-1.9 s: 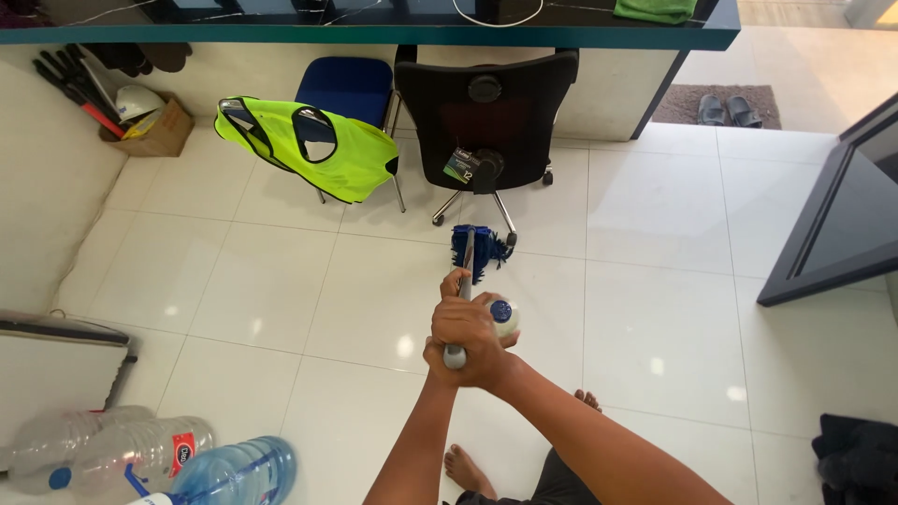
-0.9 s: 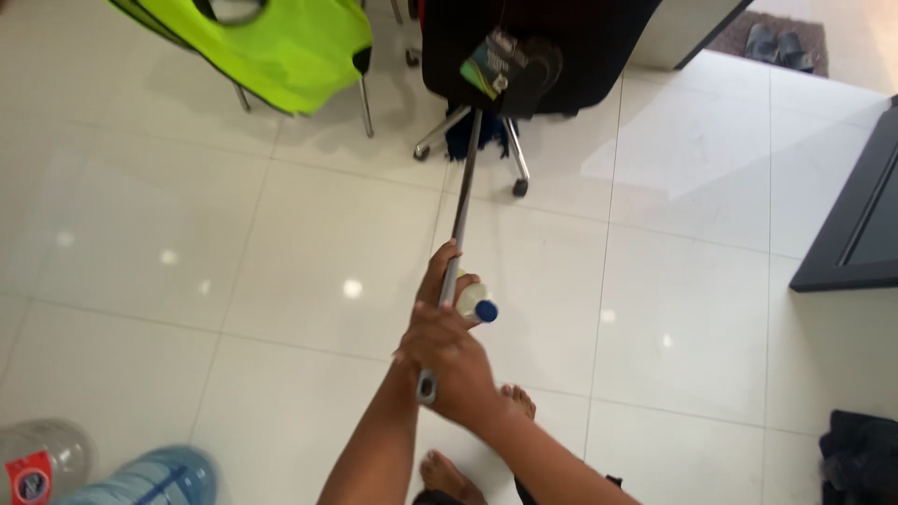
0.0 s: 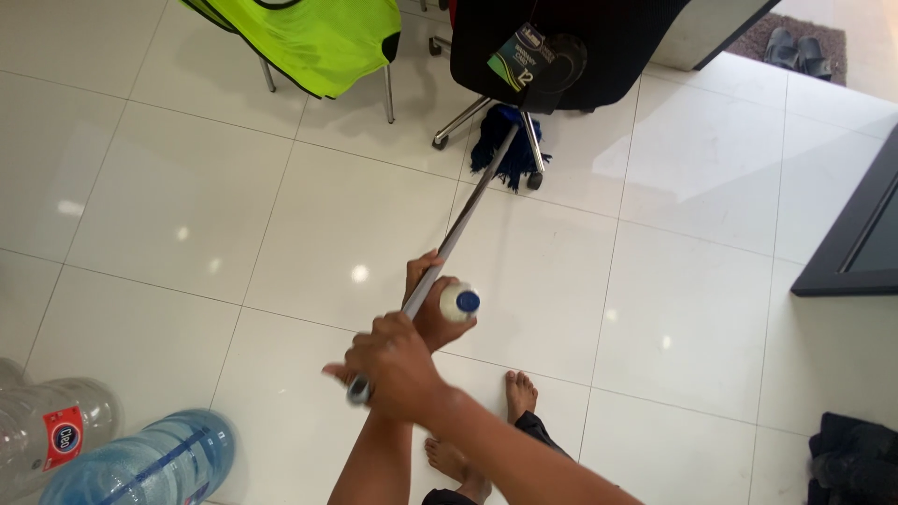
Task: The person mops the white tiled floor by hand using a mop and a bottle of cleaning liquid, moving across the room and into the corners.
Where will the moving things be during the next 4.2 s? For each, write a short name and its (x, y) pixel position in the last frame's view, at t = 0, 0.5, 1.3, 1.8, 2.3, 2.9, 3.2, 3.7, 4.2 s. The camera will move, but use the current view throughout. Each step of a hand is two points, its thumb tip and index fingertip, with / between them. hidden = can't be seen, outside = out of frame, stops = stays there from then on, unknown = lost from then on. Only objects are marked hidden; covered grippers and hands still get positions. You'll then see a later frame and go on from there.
blue string mop with gray handle: (466, 213) (483, 205) (340, 286) (431, 84) outside outside outside (421, 29) (310, 335)
clear cleaning liquid bottle with blue cap: (457, 302) (476, 297) (411, 339) (500, 187) (545, 53) (514, 94) (492, 78) (464, 163) (395, 371)
left hand: (473, 313)/(457, 288) (492, 305)/(477, 285) (441, 350)/(378, 303) (494, 188)/(485, 183) (549, 52)/(547, 19) (504, 64)/(482, 58) (478, 44)/(468, 36) (445, 145)/(442, 132) (385, 372)/(364, 358)
right hand: (332, 367)/(364, 375) (367, 367)/(397, 371) outside (456, 222)/(492, 219) (481, 4)/outside (449, 48)/(489, 33) (441, 39)/(467, 26) (382, 163)/(434, 160) outside

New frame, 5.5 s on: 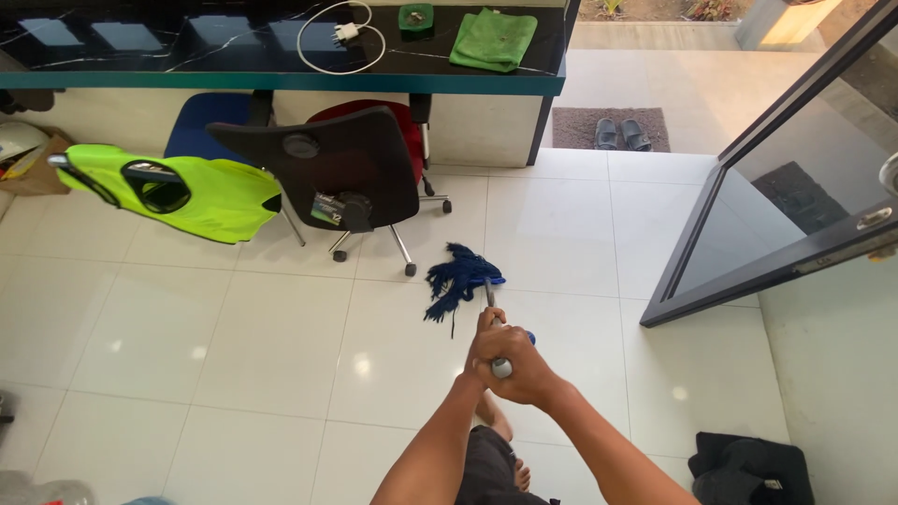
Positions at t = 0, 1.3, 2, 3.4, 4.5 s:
blue string mop with gray handle: (488, 293) (481, 178) (505, 202) (497, 297) (518, 95)
clear cleaning liquid bottle with blue cap: (525, 338) (533, 220) (557, 241) hidden (547, 156)
left hand: (513, 334)/(506, 319) (528, 219)/(508, 215) (533, 240)/(528, 235) (573, 307)/(527, 300) (531, 141)/(528, 141)
right hand: (483, 364)/(490, 368) (537, 219)/(544, 217) (548, 257)/(555, 255) (547, 318)/(562, 309) (531, 112)/(533, 110)

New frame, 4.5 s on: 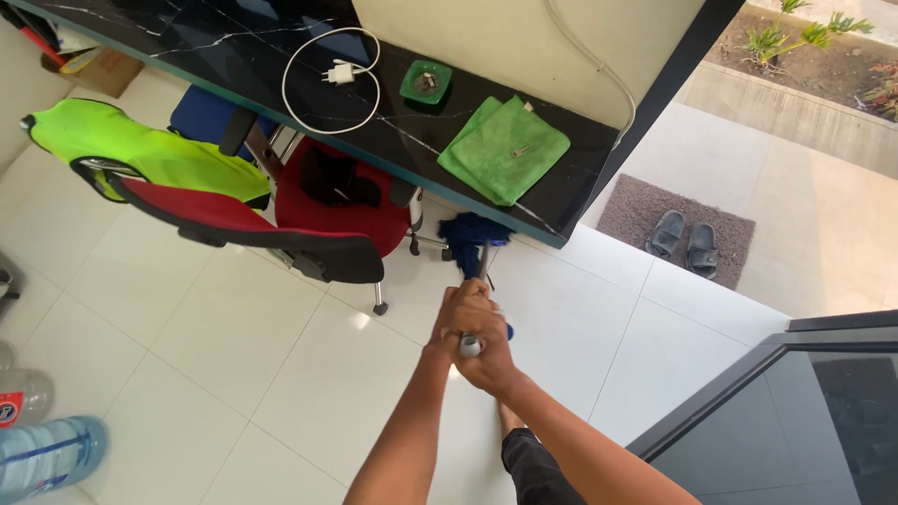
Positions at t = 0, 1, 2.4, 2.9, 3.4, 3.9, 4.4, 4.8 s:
blue string mop with gray handle: (483, 264) (399, 418) outside outside outside outside outside (290, 451)
clear cleaning liquid bottle with blue cap: (505, 332) (401, 478) outside outside outside outside (453, 487) (383, 459)
left hand: (495, 305)/(494, 301) (413, 479)/(398, 454) outside outside outside outside/(392, 501) (469, 500)/(438, 474) (395, 470)/(367, 438)
right hand: (455, 332)/(455, 335) outside outside outside outside outside outside outside

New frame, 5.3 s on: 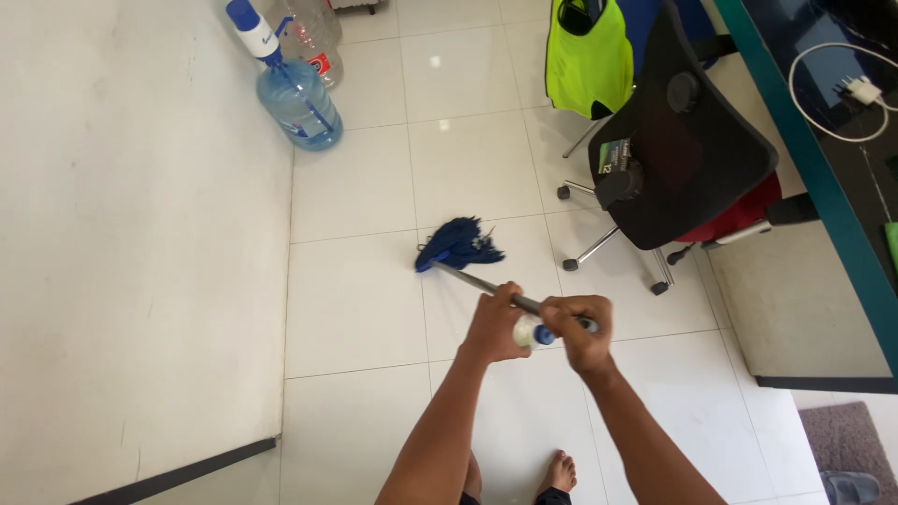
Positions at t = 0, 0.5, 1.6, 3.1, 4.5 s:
blue string mop with gray handle: (477, 282) (308, 298) (598, 298) (616, 346) (321, 397)
clear cleaning liquid bottle with blue cap: (530, 331) (365, 344) (633, 371) hidden hidden
left hand: (528, 354)/(529, 319) (375, 355)/(359, 330) (621, 395)/(635, 353) (684, 428)/(673, 359) (395, 423)/(379, 407)
right hand: (555, 312)/(567, 332) (357, 344)/(369, 346) (675, 371)/(684, 391) (675, 372)/(695, 392) (384, 432)/(408, 432)

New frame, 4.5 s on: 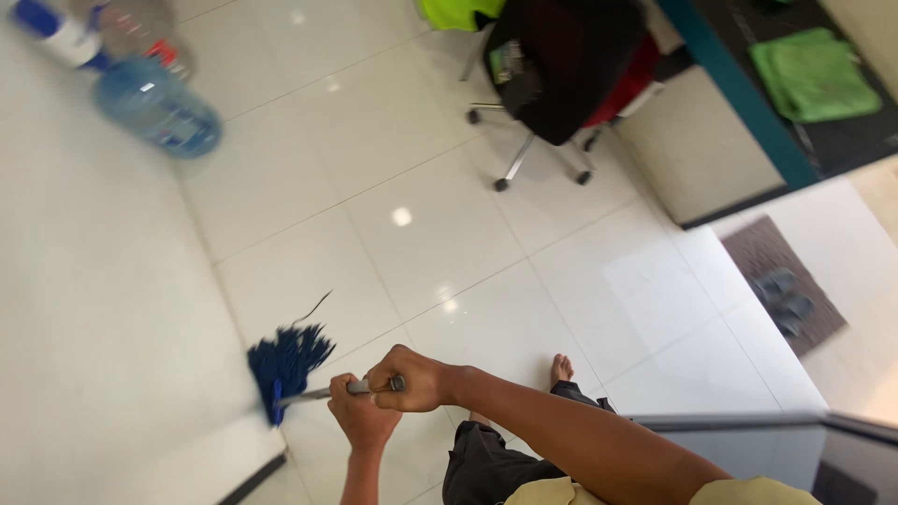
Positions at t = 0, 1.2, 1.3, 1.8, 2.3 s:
blue string mop with gray handle: (312, 394) (502, 305) (541, 300) (755, 364) (787, 416)
clear cleaning liquid bottle with blue cap: hidden (538, 328) (567, 330) (727, 428) (723, 481)
left hand: (394, 389)/(373, 380) (563, 339)/(547, 313) (588, 337)/(580, 306) (743, 465)/(765, 413) (697, 491)/(734, 489)
right hand: (386, 398)/(409, 388) (590, 307)/(613, 319) (630, 313)/(653, 329) (830, 430)/(838, 459) outside

